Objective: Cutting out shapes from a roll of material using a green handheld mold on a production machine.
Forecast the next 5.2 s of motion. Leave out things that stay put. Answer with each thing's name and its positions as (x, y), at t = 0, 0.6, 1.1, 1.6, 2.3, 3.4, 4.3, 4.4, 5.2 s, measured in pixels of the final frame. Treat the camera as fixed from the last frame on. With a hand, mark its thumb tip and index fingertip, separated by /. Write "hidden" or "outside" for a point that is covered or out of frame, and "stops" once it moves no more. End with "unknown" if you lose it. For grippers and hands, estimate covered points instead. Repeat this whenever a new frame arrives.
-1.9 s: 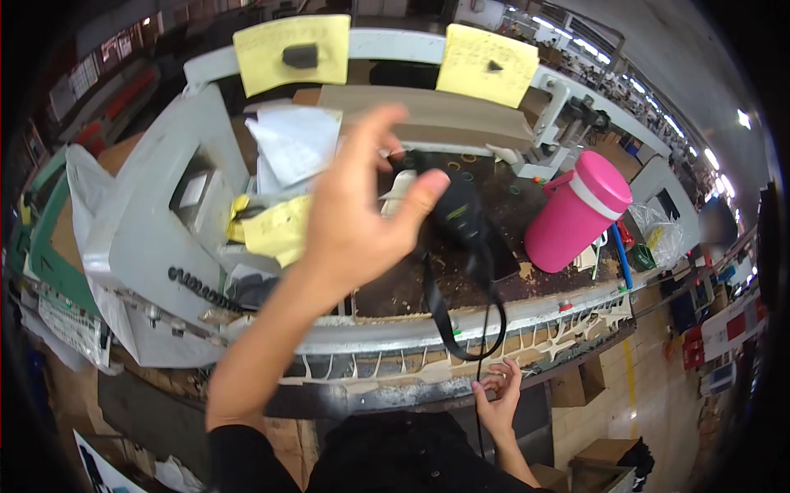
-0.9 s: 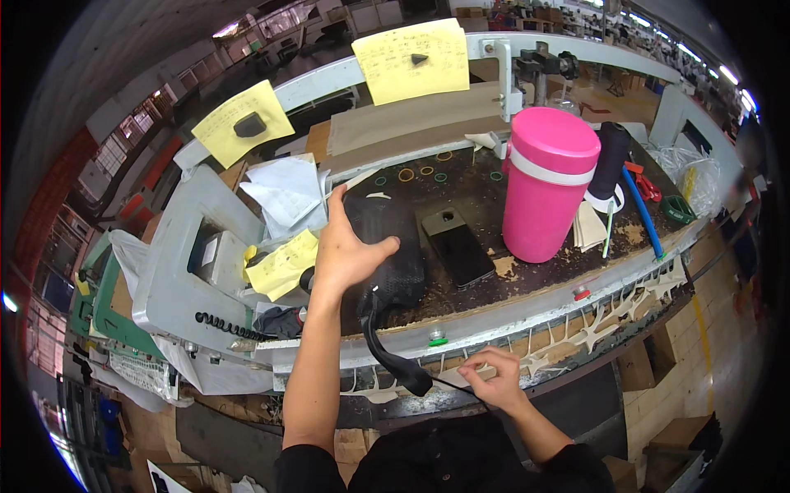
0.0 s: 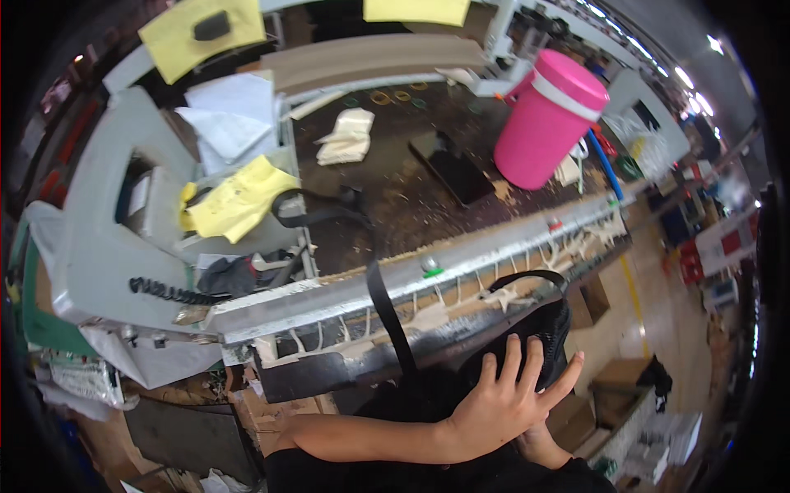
black waist bag: (531, 339) (612, 394) (659, 404) (583, 445) hidden hidden hidden hidden hidden
left hand: (542, 387)/(577, 350) (435, 378)/(436, 356) (490, 419)/(501, 411) (380, 430)/(378, 418) (356, 469)/(342, 457) (458, 423)/(438, 436) (472, 349)/(472, 348) (476, 347)/(473, 342) (534, 419)/(541, 408)
right hand: (561, 405)/(531, 344) (623, 409)/(617, 370) (663, 418)/(670, 384) (585, 454)/(602, 424) (529, 490)/(536, 471) (542, 467)/(538, 470) (556, 423)/(545, 435) (556, 422)/(545, 433) (541, 426)/(537, 414)

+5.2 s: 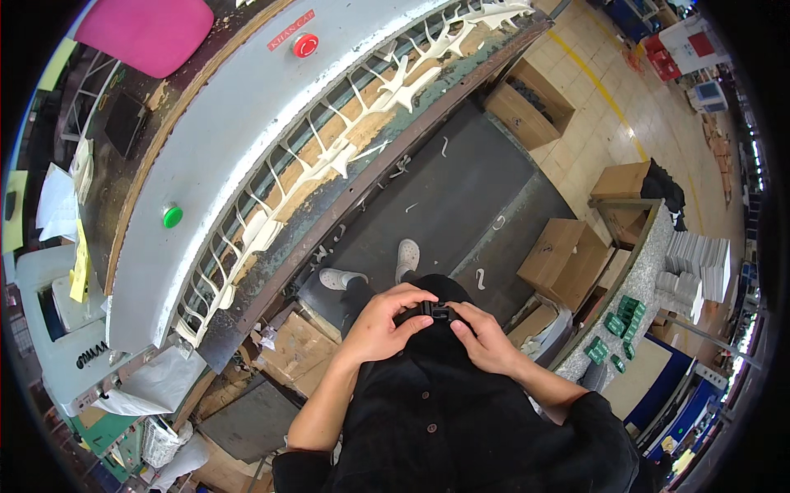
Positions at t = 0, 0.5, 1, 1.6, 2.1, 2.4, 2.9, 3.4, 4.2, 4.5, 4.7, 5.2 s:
left hand: (428, 319)/(435, 299) (427, 337)/(427, 316) (415, 319)/(406, 285) (379, 403)/(371, 387) (353, 413)/(351, 405) (306, 410)/(304, 405) (307, 439)/(295, 425) (287, 415)/(282, 404) (323, 390)/(320, 382) (317, 395)/(315, 389) (302, 396)/(300, 387) (291, 433)/(283, 416)
right hand: (451, 323)/(442, 305) (441, 332)/(432, 316) (440, 319)/(432, 302) (444, 350)/(443, 333) (380, 392)/(374, 375) (335, 407)/(336, 388) (329, 400)/(331, 388) (338, 375)/(342, 362) (369, 381)/(373, 359) (356, 384)/(356, 383) (337, 369)/(346, 368) (351, 369)/(349, 365)

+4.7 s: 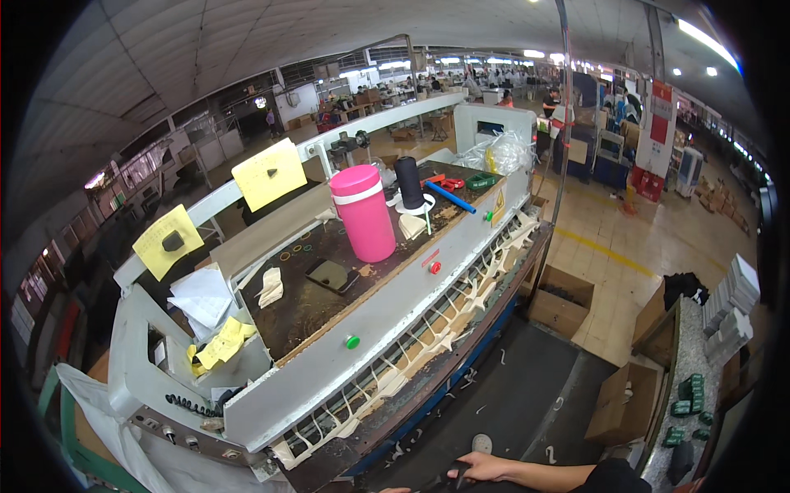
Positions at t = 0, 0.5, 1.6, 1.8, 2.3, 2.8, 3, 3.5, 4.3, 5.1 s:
thin stack of cream cut pieces: hidden hidden hidden hidden hidden hidden (475, 280) (491, 298) (467, 304) (390, 224)
sliding cutting tray with cream sheet: (423, 351) (423, 351) (423, 351) (423, 351) (428, 368) (441, 356) (456, 351) (472, 366) (464, 326) (464, 326)
left hand: outside/(409, 491) outside (440, 407)/(434, 402) (413, 402)/(402, 399) (425, 403)/(418, 407) (427, 408)/(423, 418) (425, 419)/(426, 432) (436, 442)/(444, 455) (490, 322)/(460, 315) (406, 238)/(393, 223)
right hand: (446, 472)/(450, 478) (457, 474)/(453, 476) (471, 438)/(461, 435) (477, 417)/(463, 414) (462, 356)/(460, 341) (466, 376)/(468, 366) (490, 374)/(481, 371) (498, 312)/(487, 295) (482, 282)/(451, 303) (428, 239)/(422, 218)

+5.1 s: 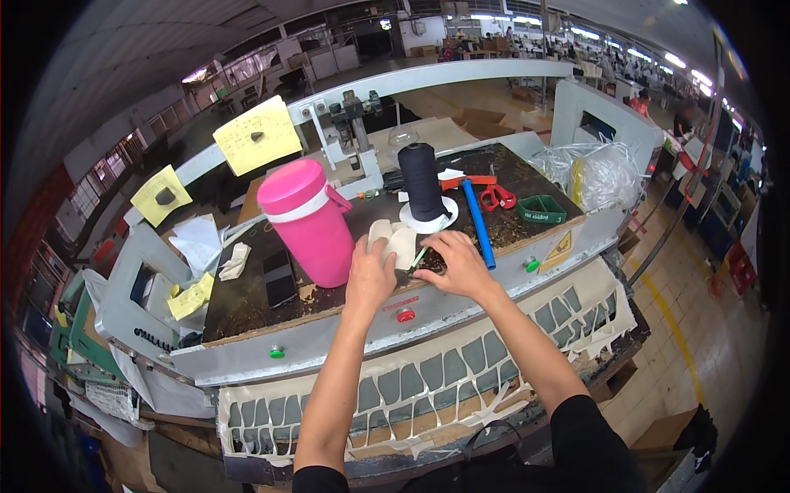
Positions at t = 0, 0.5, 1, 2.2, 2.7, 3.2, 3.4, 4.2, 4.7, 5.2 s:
pink water jug: (311, 224) (311, 224) (311, 224) (311, 224) (311, 224) (311, 224) (311, 224) (306, 224) (298, 214) (298, 214)
stack of cream cut pieces: (400, 246) (396, 245) (394, 241) (397, 249) (411, 250) (384, 253) (385, 260) (385, 258) (383, 257) (377, 255)
left hand: (392, 259)/(381, 233) (403, 264)/(378, 218) (400, 262)/(373, 217) (406, 260)/(392, 242) (409, 273)/(390, 250) (389, 266)/(366, 235) (389, 273)/(362, 236) (336, 260)/(290, 254) (360, 242)/(326, 226) (372, 255)/(340, 223)
right hand: (419, 274)/(424, 239) (406, 270)/(391, 219) (411, 253)/(385, 212) (400, 238)/(398, 229) (412, 261)/(406, 241) (395, 272)/(397, 248) (391, 278)/(381, 236) (382, 277)/(388, 248) (378, 280)/(382, 251) (394, 260)/(394, 233)

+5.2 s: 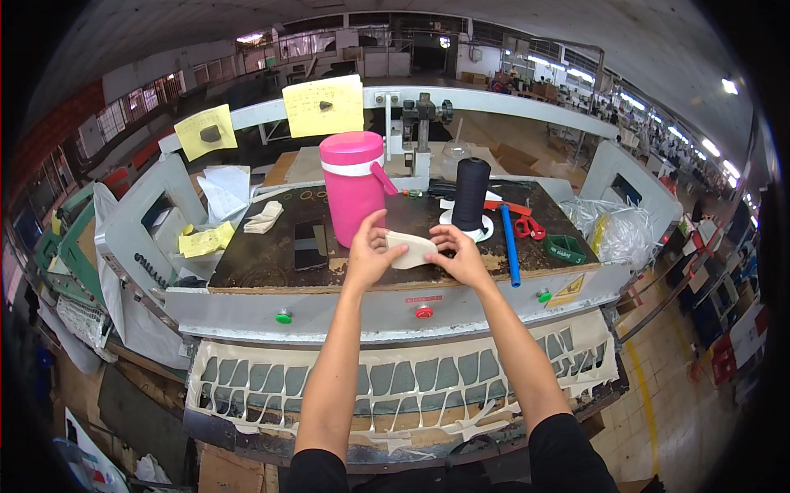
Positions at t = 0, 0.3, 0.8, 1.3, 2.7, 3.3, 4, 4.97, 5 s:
stack of cream cut pieces: (411, 249) (410, 256) (415, 257) (408, 256) (392, 262) (397, 263) (403, 257) (393, 252) (393, 252)
sliding cutting tray with cream sheet: (407, 388) (407, 388) (407, 388) (407, 388) (407, 388) (407, 388) (407, 388) (416, 413) (415, 412)
left hand: (407, 247)/(384, 210) (394, 246)/(385, 237) (404, 276)/(417, 226) (397, 291)/(377, 233) (379, 281)/(381, 226) (391, 280)/(389, 253) (391, 274)/(378, 235) (386, 469)/(380, 465) (385, 469)/(379, 465)
right hand: (425, 258)/(431, 233) (425, 250)/(427, 239) (437, 274)/(422, 232) (435, 278)/(432, 219) (395, 286)/(403, 210) (401, 274)/(402, 248) (415, 265)/(412, 240) (449, 460)/(455, 453) (451, 460)/(457, 453)

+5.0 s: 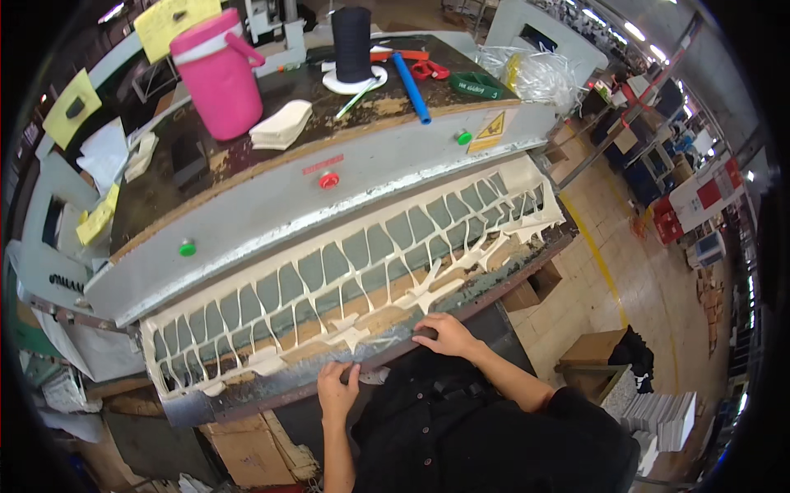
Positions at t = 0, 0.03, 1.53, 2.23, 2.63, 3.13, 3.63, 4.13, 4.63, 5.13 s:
green cutting mold: hidden hidden (516, 172) (507, 193) (507, 193) (507, 193) (506, 193) (500, 176) hidden hidden
sliding cutting tray with cream sheet: (364, 296) (362, 296) (432, 253) (432, 253) (432, 253) (432, 253) (432, 253) (432, 253) (420, 232) (420, 233)
left hand: (359, 367)/(351, 365) (358, 368)/(350, 366) (520, 192)/(518, 189) (504, 212)/(499, 204) (522, 232)/(508, 216) (521, 228)/(506, 211) (521, 229)/(505, 214) (512, 209)/(497, 192) (434, 152)/(431, 169) (487, 241)/(475, 238)
right hand: (418, 337)/(420, 328) (420, 336)/(422, 327) (532, 210)/(531, 203) (512, 207)/(509, 190) (512, 207)/(509, 190) (513, 207)/(510, 190) (513, 207)/(509, 190) (518, 207)/(516, 188) (518, 231)/(513, 223) (521, 227)/(517, 214)

